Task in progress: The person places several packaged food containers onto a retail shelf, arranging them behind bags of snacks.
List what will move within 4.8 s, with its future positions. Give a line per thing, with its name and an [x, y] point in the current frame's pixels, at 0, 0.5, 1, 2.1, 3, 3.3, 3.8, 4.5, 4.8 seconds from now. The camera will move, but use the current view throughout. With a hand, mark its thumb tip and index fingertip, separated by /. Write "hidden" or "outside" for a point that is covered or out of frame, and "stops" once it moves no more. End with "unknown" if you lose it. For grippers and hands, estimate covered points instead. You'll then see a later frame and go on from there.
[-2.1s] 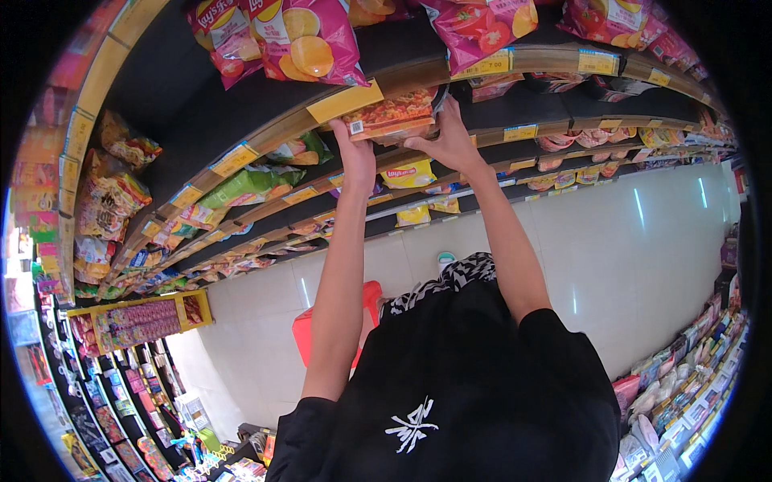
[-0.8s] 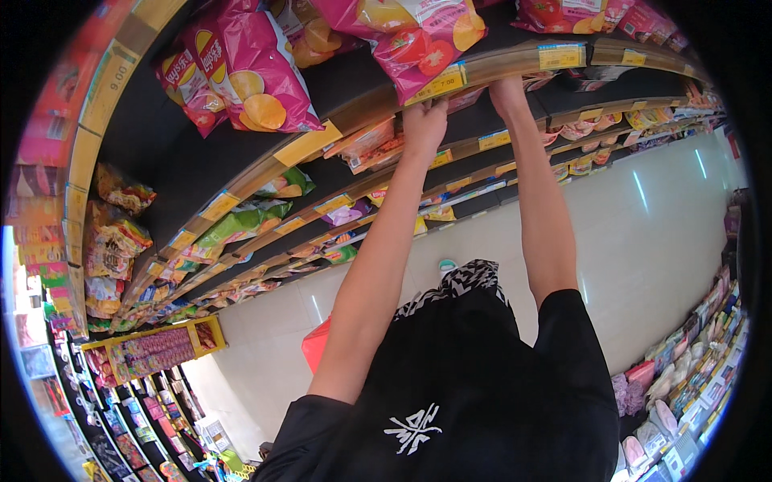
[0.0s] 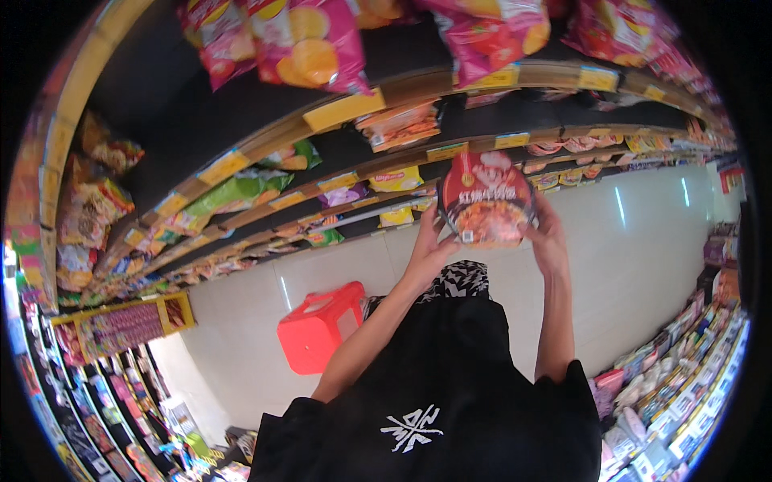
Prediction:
orange curry beef rice container: [398, 122] [398, 122] [398, 122] [398, 122] [401, 122] [398, 122] [368, 211] [301, 342] [289, 366]
red braised beef rice container: [486, 200] [363, 278] [311, 344] [300, 359] stops
left hand: [458, 246]/[440, 200] [362, 299]/[355, 291] [320, 358]/[319, 354] [355, 320]/[357, 319] [375, 120]/[367, 103] [373, 126]/[355, 102] [359, 239]/[333, 209] [305, 355]/[307, 351] [304, 375]/[306, 375]
right hand: [521, 225]/[531, 189] [400, 274]/[390, 257] [323, 326]/[321, 324] [388, 263]/[389, 251] [493, 88]/[457, 72] [481, 82]/[453, 70] [430, 203]/[443, 176] [317, 319]/[319, 312] [301, 345]/[300, 336]

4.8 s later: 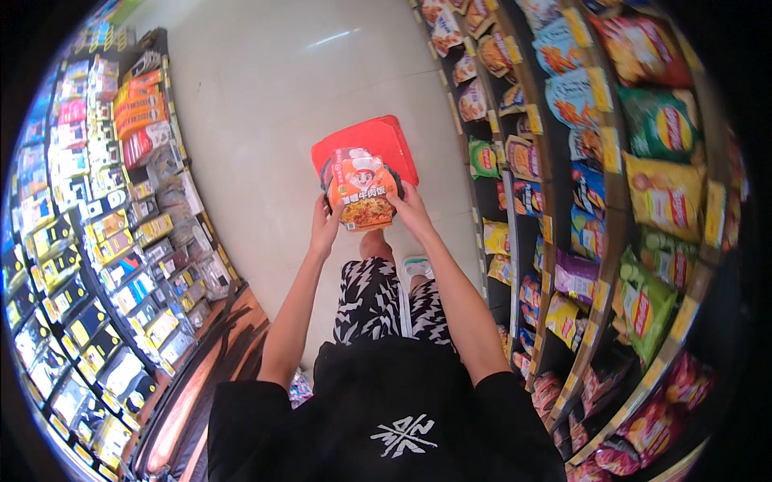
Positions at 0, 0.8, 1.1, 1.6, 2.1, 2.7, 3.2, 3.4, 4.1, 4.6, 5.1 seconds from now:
orange curry beef rice container: [363, 193] [343, 170] [339, 164] stops
red braised beef rice container: [600, 386] [600, 386] [600, 386] [600, 386] [600, 386] [600, 386] [598, 386] [595, 395] [438, 252] [394, 192] [394, 194]
left hand: [339, 201]/[331, 193] [308, 171]/[326, 171] [303, 171]/[316, 170] [349, 232]/[345, 239] [481, 246]/[478, 236] [586, 366]/[593, 351] [596, 380]/[604, 359] [585, 389]/[598, 365] [421, 242]/[417, 229] [379, 202]/[367, 186] [376, 222]/[368, 213]
right hand: [390, 194]/[395, 182] [375, 166]/[369, 170] [367, 160]/[369, 162] [469, 262]/[475, 260] [478, 331]/[480, 326] [596, 392]/[599, 382] [589, 394]/[600, 393] [579, 404]/[592, 401] [442, 270]/[450, 266] [400, 217]/[415, 203] [422, 245]/[433, 234]

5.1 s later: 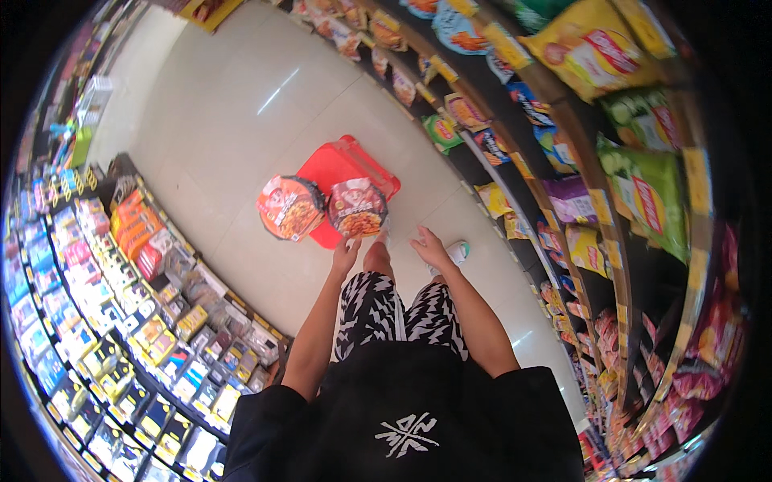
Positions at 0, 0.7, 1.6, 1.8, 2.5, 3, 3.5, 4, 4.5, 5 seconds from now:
pink claypot rice container: [652, 333] [652, 333] [644, 309] [641, 297] [640, 319] [443, 244] [354, 209] [359, 205] stops
left hand: [360, 239]/[352, 234] [458, 249]/[449, 236] [558, 289]/[554, 272] [607, 308]/[607, 287] [597, 342]/[598, 278] [420, 244]/[405, 228] [347, 228]/[339, 219] [358, 230]/[346, 219] [465, 235]/[457, 225] [574, 308]/[572, 294]
right hand: [411, 241]/[419, 226] [530, 304]/[529, 296] [658, 317]/[659, 303] [657, 302]/[657, 291] [634, 321]/[641, 307] [467, 255]/[465, 240] [376, 223]/[380, 208] [445, 247]/[452, 239] [502, 312]/[504, 309] [611, 383]/[614, 366]

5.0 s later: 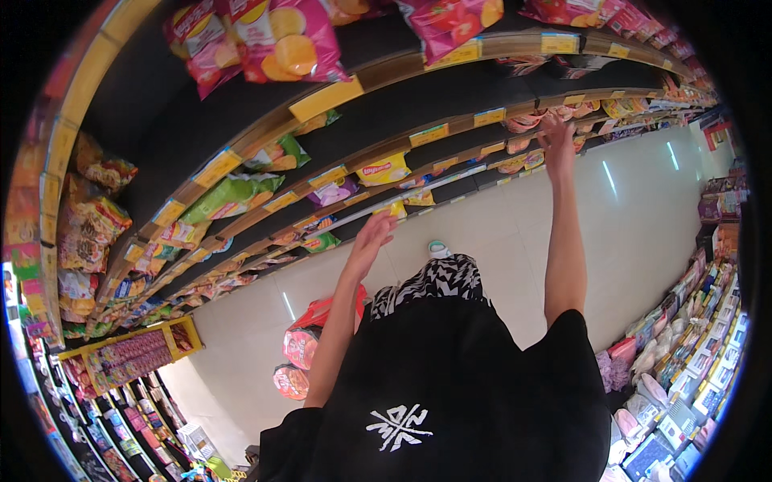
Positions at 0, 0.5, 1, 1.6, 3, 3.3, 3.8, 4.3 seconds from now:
red braised beef rice container: [522, 65] [522, 65] [527, 67] [492, 91] [300, 373] [294, 380] stops
left hand: [386, 223]/[391, 213] [463, 117]/[460, 102] [484, 82]/[470, 67] [467, 108]/[437, 87] [295, 398]/[298, 394] [296, 394]/[295, 398] [301, 392]/[299, 397] [298, 368]/[280, 382]
right hand: [572, 127]/[554, 117] [593, 54]/[559, 35] [553, 39]/[542, 34] [535, 71]/[517, 62] [299, 366]/[290, 359] [299, 379]/[292, 365] [284, 387]/[281, 372] outside

